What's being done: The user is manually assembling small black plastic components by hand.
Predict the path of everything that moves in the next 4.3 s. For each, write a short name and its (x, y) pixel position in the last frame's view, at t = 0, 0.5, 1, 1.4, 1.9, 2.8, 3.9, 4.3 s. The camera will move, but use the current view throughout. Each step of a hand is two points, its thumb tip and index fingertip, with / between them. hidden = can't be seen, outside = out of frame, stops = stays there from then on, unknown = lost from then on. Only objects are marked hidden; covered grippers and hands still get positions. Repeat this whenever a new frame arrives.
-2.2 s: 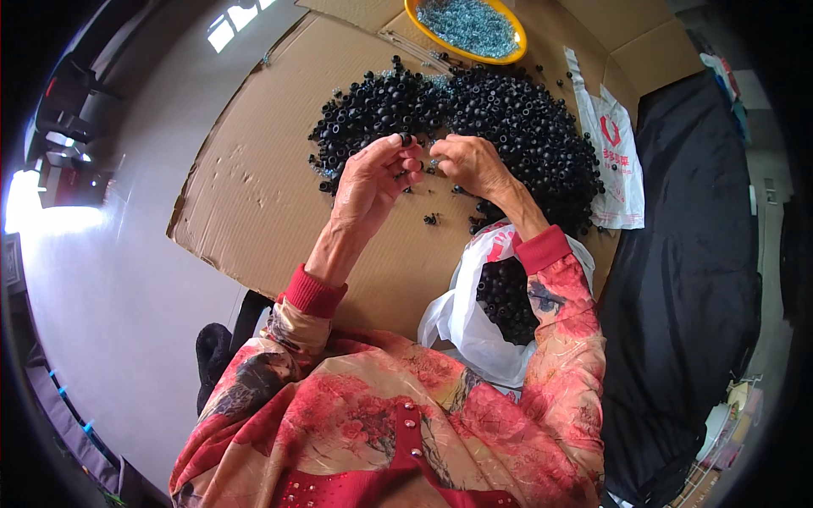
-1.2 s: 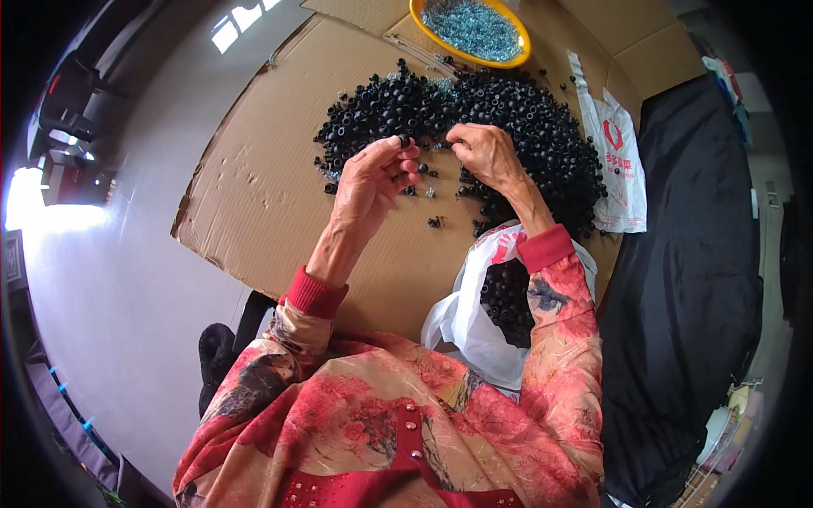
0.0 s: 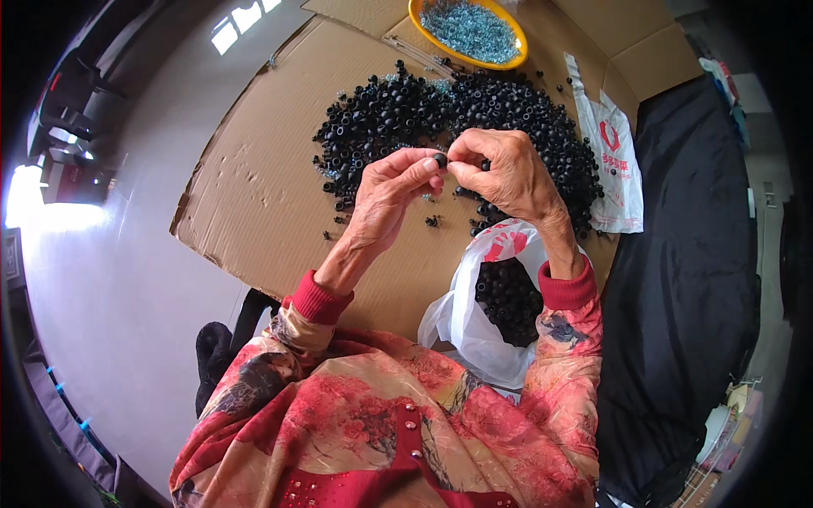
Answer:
black plastic cord-lock shell: (440, 160) (437, 141) (403, 128) (405, 133) (450, 153) (466, 151) (479, 158) (480, 157)
small black plastic plunger: hidden hidden hidden hidden (470, 152) (489, 149) stops
left hand: (426, 161)/(440, 158) (425, 137)/(442, 145) (390, 127)/(404, 130) (393, 131)/(404, 136) (434, 151)/(451, 153) (450, 150)/(469, 153) (466, 163)/(479, 155) (463, 160)/(473, 153)
right hand: (456, 163)/(461, 161) (448, 149)/(448, 131) (469, 155)/(465, 151) (435, 177)/(438, 171) (473, 161)/(472, 148) (494, 150)/(482, 138) (495, 154)/(493, 143) (489, 165)/(495, 144)

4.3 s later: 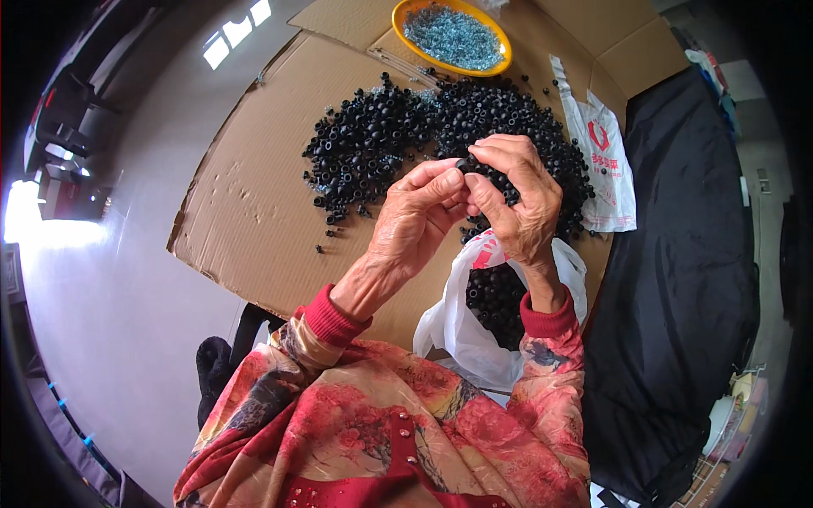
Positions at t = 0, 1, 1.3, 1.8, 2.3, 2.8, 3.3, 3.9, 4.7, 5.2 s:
black plastic cord-lock shell: (464, 166) (466, 177) (468, 178) (468, 179) (473, 191) (479, 201) (505, 203) hidden hidden hidden
left hand: (447, 170)/(458, 163) (446, 174)/(466, 176) (449, 174)/(467, 176) (448, 173)/(464, 176) (457, 185)/(468, 191) (462, 195)/(471, 200) (468, 180)/(484, 187) (410, 169)/(413, 167) (439, 226)/(415, 174) (410, 230)/(392, 185)
right hand: (473, 173)/(478, 152) (484, 177)/(480, 165) (485, 176)/(482, 168) (469, 195)/(483, 170) (474, 201)/(485, 182) (482, 209)/(493, 195) (504, 211)/(519, 196) (453, 213)/(449, 208) (465, 184)/(468, 174) (466, 191)/(466, 188)

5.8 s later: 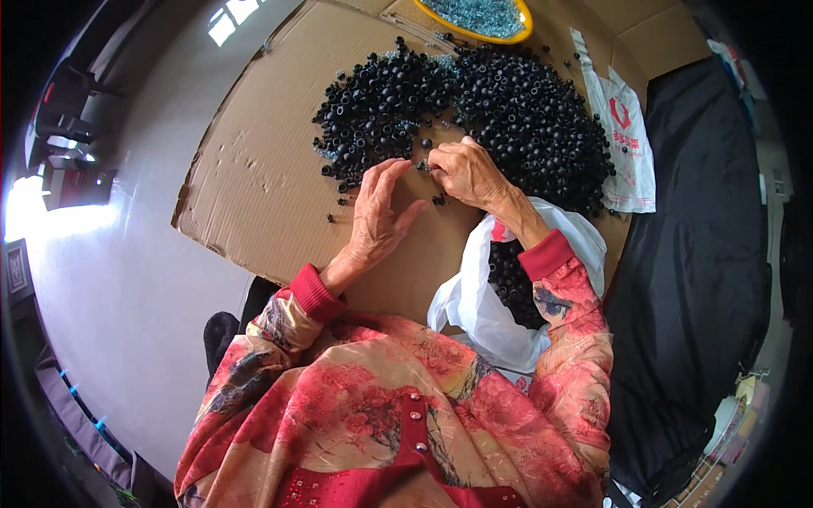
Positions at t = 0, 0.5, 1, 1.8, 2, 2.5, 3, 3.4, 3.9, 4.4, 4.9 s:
black plastic cord-lock shell: hidden hidden (439, 136) (482, 138) (488, 139) (457, 109) (430, 109) (434, 111) (436, 113) (434, 117) (460, 127)
left hand: (422, 204)/(408, 162) (420, 198)/(414, 166) (419, 174)/(417, 156) (460, 132)/(473, 144) (472, 138)/(486, 147) (441, 106)/(463, 108) (417, 108)/(436, 111) (416, 111)/(439, 111) (421, 113)/(440, 115) (418, 116)/(440, 115) (444, 127)/(461, 125)
right hand: (437, 170)/(440, 167) (460, 140)/(458, 138) (442, 145)/(443, 136) (486, 150)/(481, 127) (494, 148)/(487, 126) (485, 125)/(483, 90) (460, 174)/(465, 181) (482, 170)/(487, 169) (476, 188)/(483, 191) (481, 180)/(484, 184) (509, 121)/(504, 111)

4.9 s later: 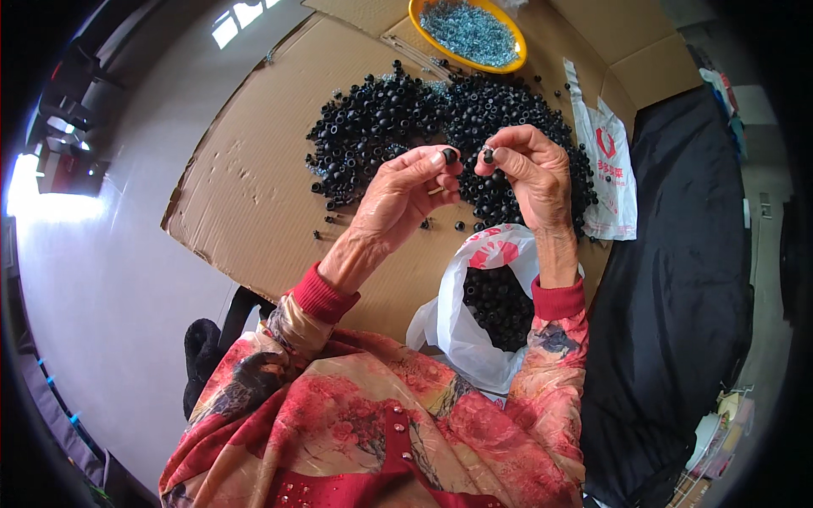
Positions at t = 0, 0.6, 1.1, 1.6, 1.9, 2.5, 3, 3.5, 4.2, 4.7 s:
black plastic cord-lock shell: (450, 155) (451, 152) (450, 155) (456, 162) (459, 162) (461, 170) (460, 167) (446, 146) (431, 137) (451, 152)
tiny metal spring: (488, 155) (473, 152) (476, 157) (474, 149) (469, 148) (482, 150) hidden hidden hidden hidden
left hand: (434, 154)/(451, 152) (438, 152)/(453, 151) (437, 153)/(453, 150) (442, 157)/(459, 153) (444, 160)/(462, 150) (452, 170)/(464, 160) (449, 164)/(465, 157) (433, 146)/(450, 145) (417, 138)/(435, 134) (435, 153)/(455, 149)
right hand: (496, 151)/(492, 141) (482, 156)/(480, 145) (483, 161)/(483, 150) (482, 153)/(483, 136) (479, 153)/(477, 137) (493, 150)/(492, 140) (473, 170)/(471, 163) (477, 154)/(481, 149) (439, 170)/(435, 163) (482, 162)/(482, 149)

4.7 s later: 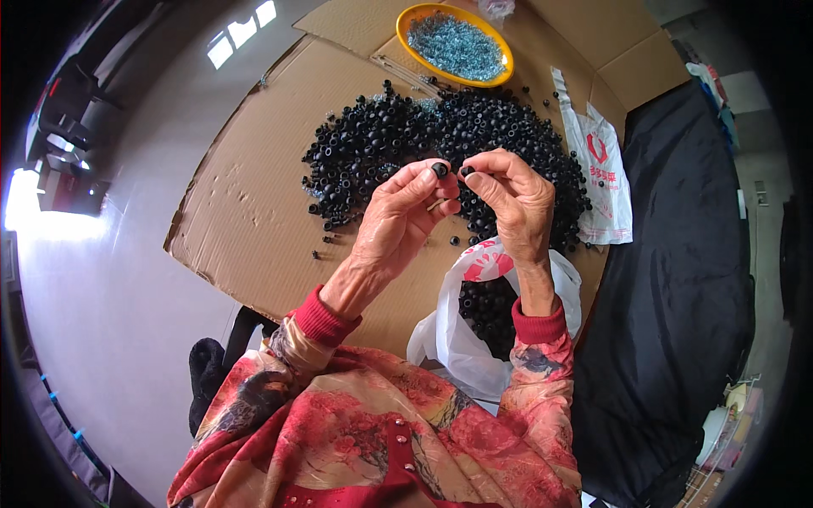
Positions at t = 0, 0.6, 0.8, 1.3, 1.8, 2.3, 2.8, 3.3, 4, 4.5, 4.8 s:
black plastic cord-lock shell: (440, 169) (442, 175) (437, 171) (452, 177) (456, 175) (455, 179) (452, 179) (445, 172) (451, 176) (451, 182) (459, 188)
left hand: (424, 171)/(443, 166) (428, 172)/(444, 169) (425, 171)/(445, 168) (436, 178)/(454, 172) (438, 176)/(454, 167) (440, 180)/(457, 173) (438, 180)/(452, 175) (431, 176)/(442, 169) (436, 177)/(446, 170) (431, 186)/(445, 175) (440, 188)/(454, 176)
right hand: (470, 177)/(469, 165) (466, 179)/(467, 166) (469, 177)/(470, 163) (470, 181)/(473, 163) (465, 181)/(470, 163) (474, 177)/(469, 168) (468, 170)/(465, 170) (453, 190)/(461, 161) (458, 186)/(464, 162) (456, 191)/(466, 167) (465, 197)/(475, 175)

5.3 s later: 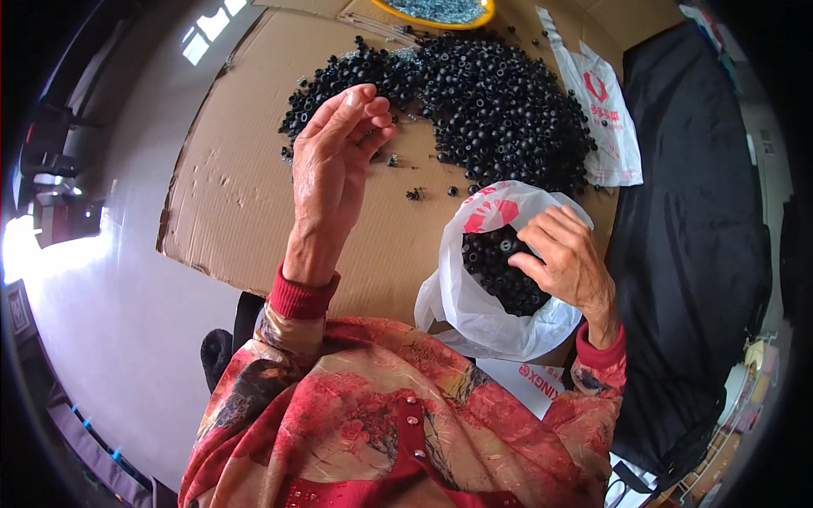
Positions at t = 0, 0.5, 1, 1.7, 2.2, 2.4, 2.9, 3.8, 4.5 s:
black plastic cord-lock shell: hidden hidden hidden (435, 134) (440, 146) (434, 147) (346, 104) (364, 111) (432, 95)
left hand: (351, 95)/(371, 91) (344, 98)/(361, 94) (380, 113)/(393, 111) (420, 137)/(434, 123) (429, 148)/(439, 133) (424, 151)/(434, 137) (331, 109)/(355, 103) (350, 112)/(373, 111) (416, 101)/(429, 85)
right hand: (521, 256)/(526, 240) (466, 141)/(468, 139) (453, 152)/(454, 142) (468, 155)/(467, 102) (447, 153)/(425, 119) (452, 156)/(429, 127) (428, 89)/(419, 65) (406, 160)/(405, 155) (457, 88)/(450, 71)

